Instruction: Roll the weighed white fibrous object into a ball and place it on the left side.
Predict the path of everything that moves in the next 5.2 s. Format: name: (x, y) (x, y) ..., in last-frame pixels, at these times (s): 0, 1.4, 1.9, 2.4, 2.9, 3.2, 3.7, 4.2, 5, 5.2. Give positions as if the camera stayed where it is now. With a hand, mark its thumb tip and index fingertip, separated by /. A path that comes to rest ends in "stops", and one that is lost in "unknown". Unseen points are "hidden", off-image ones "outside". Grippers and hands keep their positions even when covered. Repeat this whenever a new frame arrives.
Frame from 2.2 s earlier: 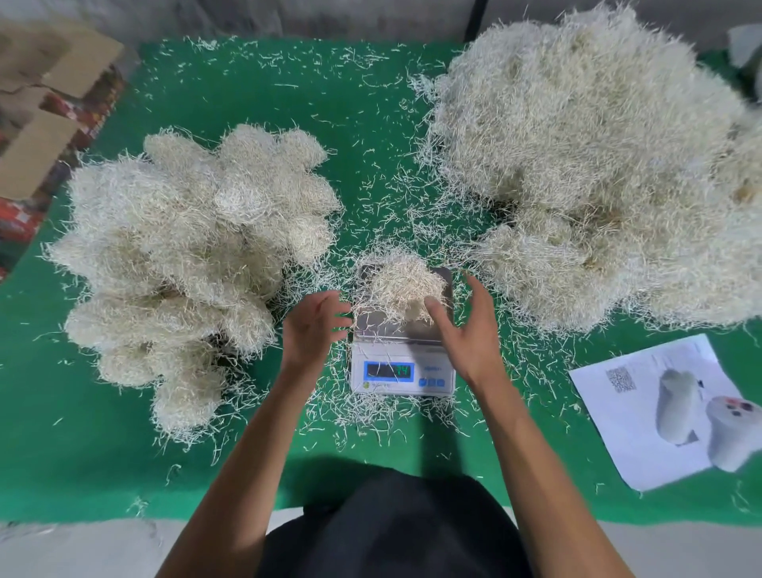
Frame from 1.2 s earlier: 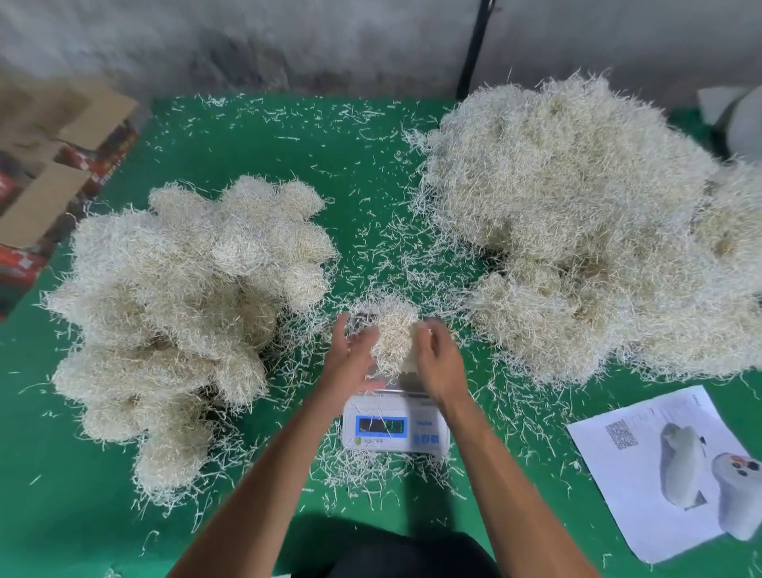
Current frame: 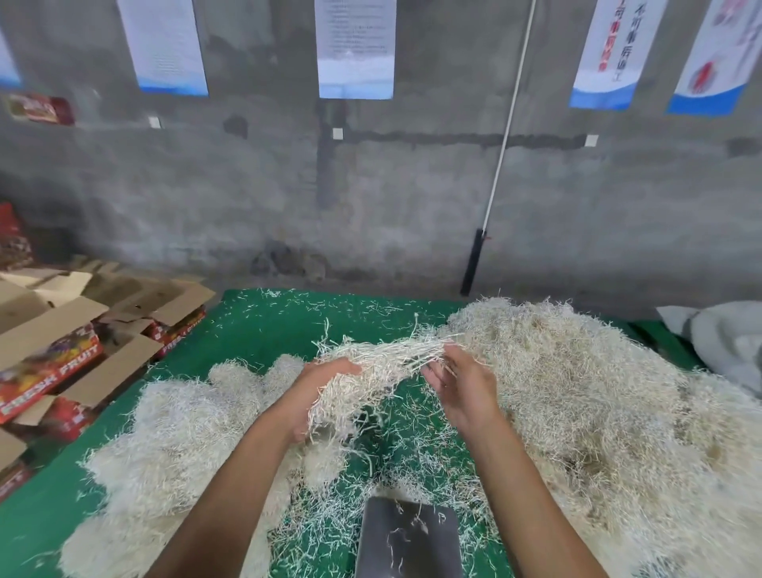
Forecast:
white shredded fiber bundle: (355, 384) (318, 352) (310, 386) (351, 433) (391, 478) (416, 513) (406, 527) stops
left hand: (363, 367)/(341, 354) (288, 333)/(310, 347) (284, 375)/(303, 391) unknown
right hand: (442, 350)/(438, 344) (435, 315)/(434, 327) (475, 344)/(476, 364) (575, 441)/(586, 462) (585, 432)/(581, 437) (546, 461)/(547, 458) (452, 558)/(454, 542) (471, 571)/(476, 551) (466, 567)/(473, 547) (408, 541)/(435, 498)

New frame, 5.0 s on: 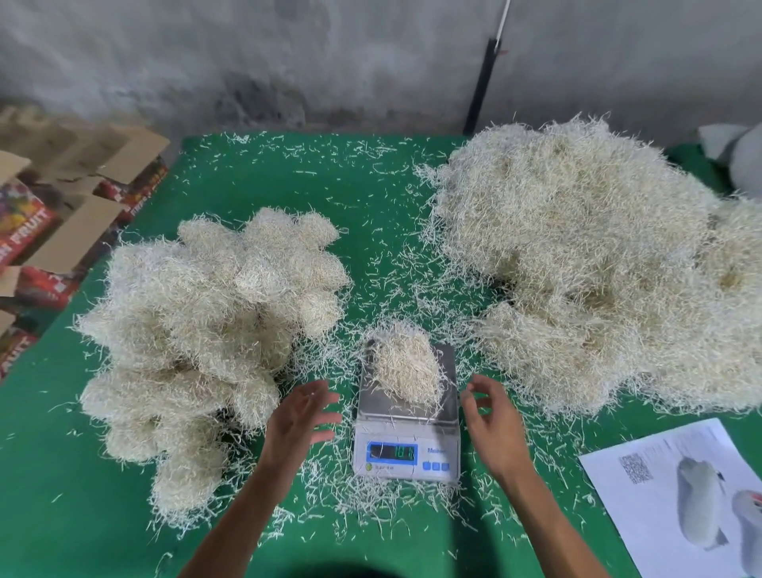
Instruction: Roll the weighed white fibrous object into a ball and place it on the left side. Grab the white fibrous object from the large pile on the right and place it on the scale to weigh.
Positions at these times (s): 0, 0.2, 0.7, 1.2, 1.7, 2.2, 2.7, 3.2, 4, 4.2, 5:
white shredded fiber bundle: (405, 365) (402, 362) (361, 317) (345, 271) (356, 276) (359, 265) (299, 289) (203, 210) hidden hidden hidden
white shredded fiber bundle: hidden hidden hidden hidden hidden hidden hidden hidden (531, 340) (531, 340) (524, 294)
left hand: (323, 395)/(328, 387) (334, 370)/(339, 363) (370, 316)/(355, 280) (327, 235)/(380, 248) (361, 263)/(387, 273) (329, 220)/(381, 233) (289, 261)/(320, 272) (182, 207)/(200, 214) (516, 274)/(504, 276) (552, 297)/(534, 296) (544, 251)/(502, 236)
right hand: (463, 394)/(470, 378) (407, 379)/(434, 339) (370, 336)/(361, 296) (361, 270)/(347, 233) (333, 257)/(331, 206) (371, 260)/(363, 219) (304, 277)/(291, 249) (282, 226)/(279, 211) (558, 316)/(575, 303) (565, 333)/(584, 322) (556, 308)/(573, 285)

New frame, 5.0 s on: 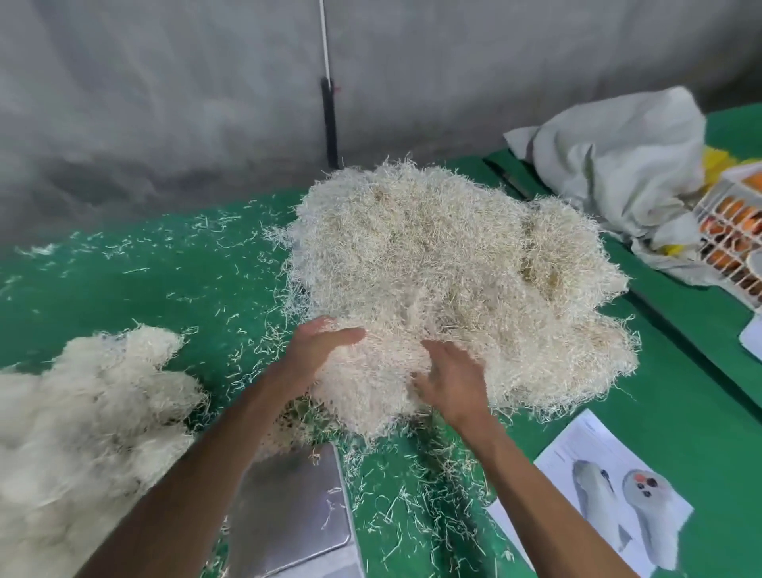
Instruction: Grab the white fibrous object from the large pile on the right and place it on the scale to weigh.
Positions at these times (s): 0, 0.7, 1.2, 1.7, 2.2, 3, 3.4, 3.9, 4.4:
white shredded fiber bundle: (371, 372) (327, 275) (359, 279) (302, 258) (280, 279) (270, 496) (280, 488) stops
left hand: (367, 332)/(336, 311) (317, 241)/(290, 206) (354, 293)/(317, 246) (280, 228)/(236, 208) (289, 291)/(240, 270) (204, 505)/(204, 498) (201, 474)/(209, 487) (198, 474)/(209, 488) (189, 532)/(192, 514)
right hand: (410, 372)/(421, 339) (359, 297)/(378, 275) (388, 277)/(392, 249) (367, 277)/(399, 253) (264, 254)/(300, 252) (302, 460)/(313, 436) (325, 430)/(327, 429) (381, 426)/(393, 429) (305, 466)/(325, 439)

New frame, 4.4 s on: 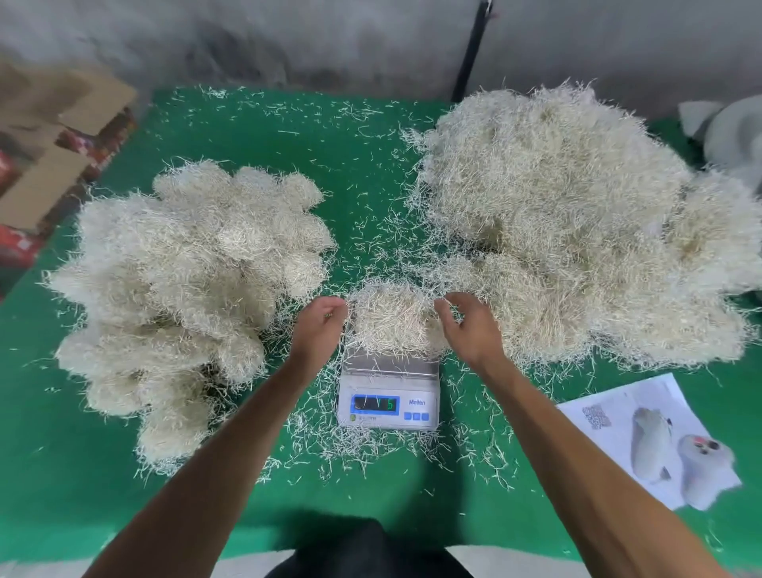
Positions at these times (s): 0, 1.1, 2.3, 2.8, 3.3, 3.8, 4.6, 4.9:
white shredded fiber bundle: (393, 319) (379, 194) (317, 133) (373, 177) (395, 286) (391, 322) stops
left hand: (345, 309)/(344, 302) (380, 154)/(328, 127) (293, 73)/(299, 110) (356, 138)/(363, 152) (360, 246)/(359, 254) (342, 326)/(345, 310) (343, 303)/(349, 310) (343, 305)/(348, 311)
right hand: (438, 298)/(448, 294) (425, 124)/(422, 149) (512, 169)/(516, 194) (532, 220)/(557, 221) (418, 278)/(424, 260) (434, 314)/(427, 303) (436, 304)/(434, 289) (411, 313)/(424, 295)

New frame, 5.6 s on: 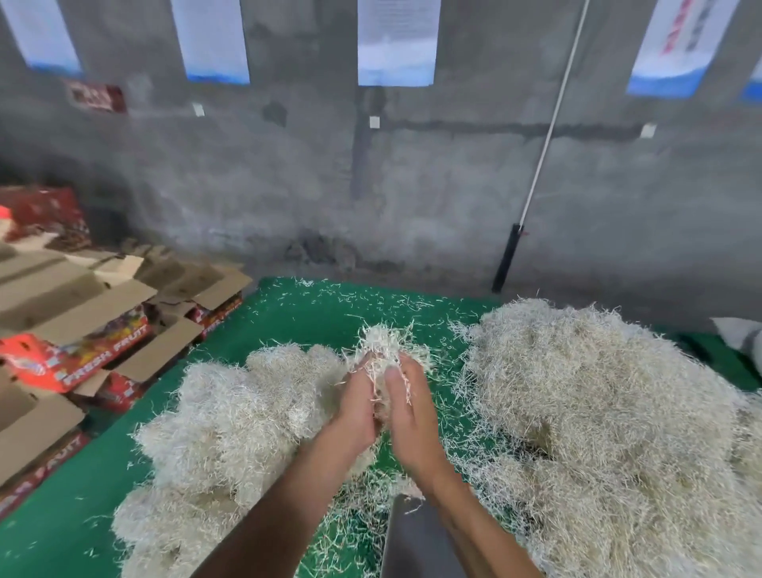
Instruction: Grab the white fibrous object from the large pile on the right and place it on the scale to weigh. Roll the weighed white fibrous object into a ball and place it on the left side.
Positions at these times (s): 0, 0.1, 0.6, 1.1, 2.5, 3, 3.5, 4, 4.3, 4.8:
white shredded fiber bundle: (385, 361) (406, 329) (436, 288) (420, 335) hidden hidden hidden hidden hidden hidden
white shredded fiber clump: hidden hidden hidden hidden hidden hidden hidden (570, 428) (561, 410) (524, 407)
left hand: (375, 372)/(394, 385) (399, 361)/(418, 373) (426, 278)/(458, 288) (411, 301)/(439, 319) (266, 401)/(280, 406) (488, 417)/(488, 419) (599, 449)/(595, 445) (580, 435)/(554, 414) (549, 388)/(542, 393) (513, 410)/(511, 382)
right hand: (384, 369)/(396, 349) (409, 327)/(421, 323) (429, 301)/(433, 274) (414, 340)/(412, 330) (307, 330)/(319, 326) (524, 419)/(530, 413) (609, 456)/(617, 444) (595, 429)/(588, 421) (567, 428)/(592, 404) (523, 441)/(551, 382)

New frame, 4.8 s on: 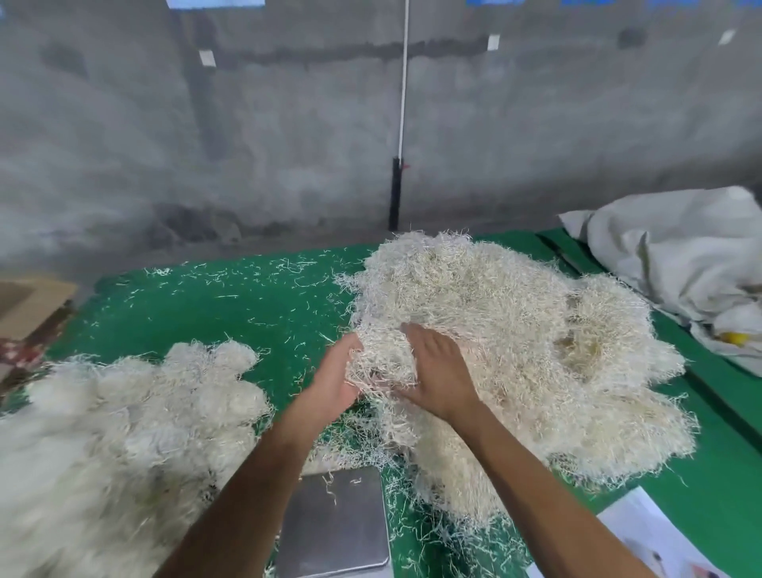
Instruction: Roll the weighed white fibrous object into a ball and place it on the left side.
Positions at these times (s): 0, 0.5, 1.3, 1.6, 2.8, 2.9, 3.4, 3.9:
white shredded fiber clump: (383, 358) (392, 353) (395, 300) (405, 296) (384, 267) (384, 265) (377, 253) (400, 269)
left hand: (370, 366)/(366, 336) (389, 333)/(344, 315) (409, 287)/(377, 285) (410, 284)/(366, 268) (387, 255)/(341, 240) (381, 255)/(339, 251) (375, 249)/(353, 246) (396, 261)/(377, 268)
right hand: (389, 392)/(407, 323) (425, 381)/(435, 343) (410, 318)/(416, 271) (416, 331)/(440, 302) (423, 330)/(435, 306) (435, 332)/(443, 316) (403, 317)/(415, 296) (399, 318)/(428, 317)

